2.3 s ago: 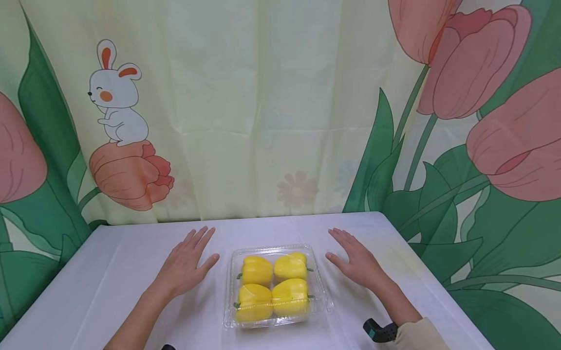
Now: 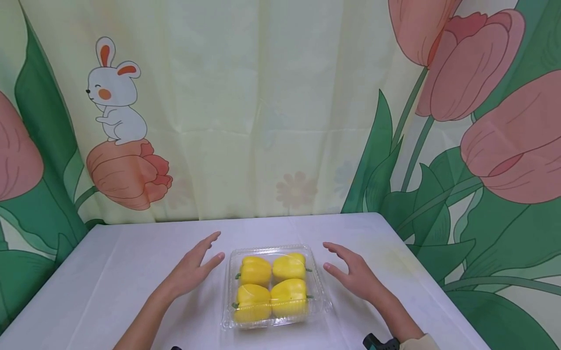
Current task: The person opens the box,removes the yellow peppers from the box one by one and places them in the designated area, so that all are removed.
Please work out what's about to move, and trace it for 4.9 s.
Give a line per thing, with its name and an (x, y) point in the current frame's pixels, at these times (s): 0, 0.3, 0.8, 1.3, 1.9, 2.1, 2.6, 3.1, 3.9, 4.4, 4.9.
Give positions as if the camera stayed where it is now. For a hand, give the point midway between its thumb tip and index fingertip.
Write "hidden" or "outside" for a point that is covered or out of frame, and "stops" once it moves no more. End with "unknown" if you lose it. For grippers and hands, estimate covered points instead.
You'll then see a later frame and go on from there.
left hand: (225, 244) (228, 245) (233, 247) (235, 248) (236, 252) (236, 252) (238, 254) (239, 253) (241, 254) stops
right hand: (325, 255) (325, 258) (324, 261) (323, 263) (321, 267) (321, 268) (322, 272) (323, 277) (324, 293) (325, 298) (327, 299)

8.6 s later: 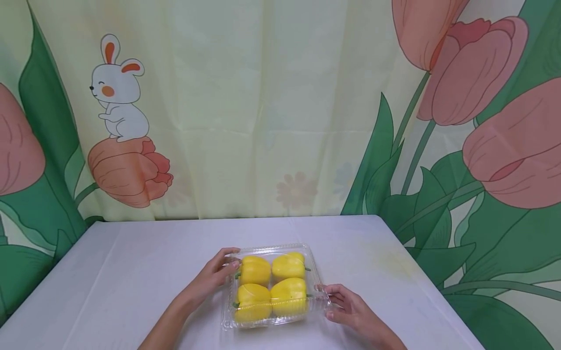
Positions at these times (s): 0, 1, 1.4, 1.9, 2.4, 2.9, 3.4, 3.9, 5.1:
left hand: (242, 257) (242, 257) (242, 256) (243, 255) (240, 255) (236, 257) (232, 262) (228, 267) (227, 285)
right hand: (325, 300) (327, 306) (328, 306) (330, 303) (332, 296) (331, 283) (327, 274) (324, 271) (315, 264)

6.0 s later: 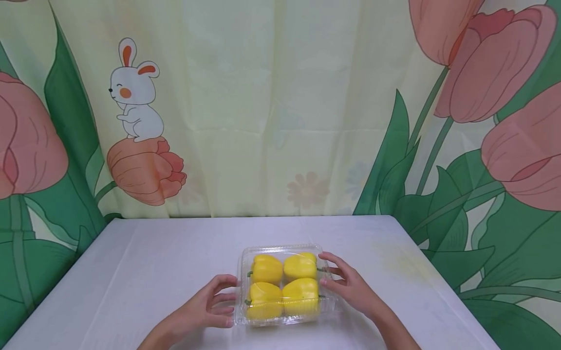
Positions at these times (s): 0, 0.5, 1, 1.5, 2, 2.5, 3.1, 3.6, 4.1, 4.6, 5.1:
left hand: (238, 297) (239, 300) (239, 296) (240, 295) (241, 294) (241, 298) (243, 302) (243, 306) (251, 298) (250, 303) (246, 294)

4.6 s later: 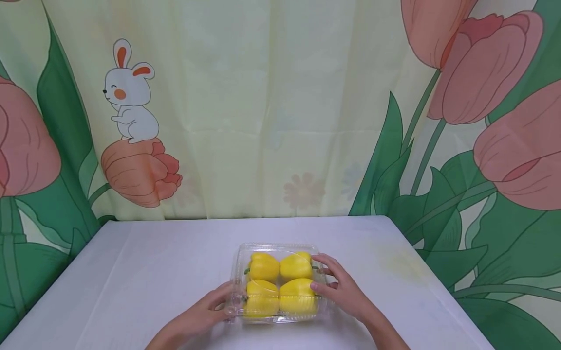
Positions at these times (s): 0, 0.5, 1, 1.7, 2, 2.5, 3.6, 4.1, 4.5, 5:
left hand: (246, 304) (243, 295) (243, 286) (242, 286) (241, 281) (241, 272) (240, 263) (242, 262) stops
right hand: (313, 270) (321, 260) (334, 253) (326, 256) (323, 260) (322, 264) (317, 261) (315, 260) (311, 261) (308, 261)

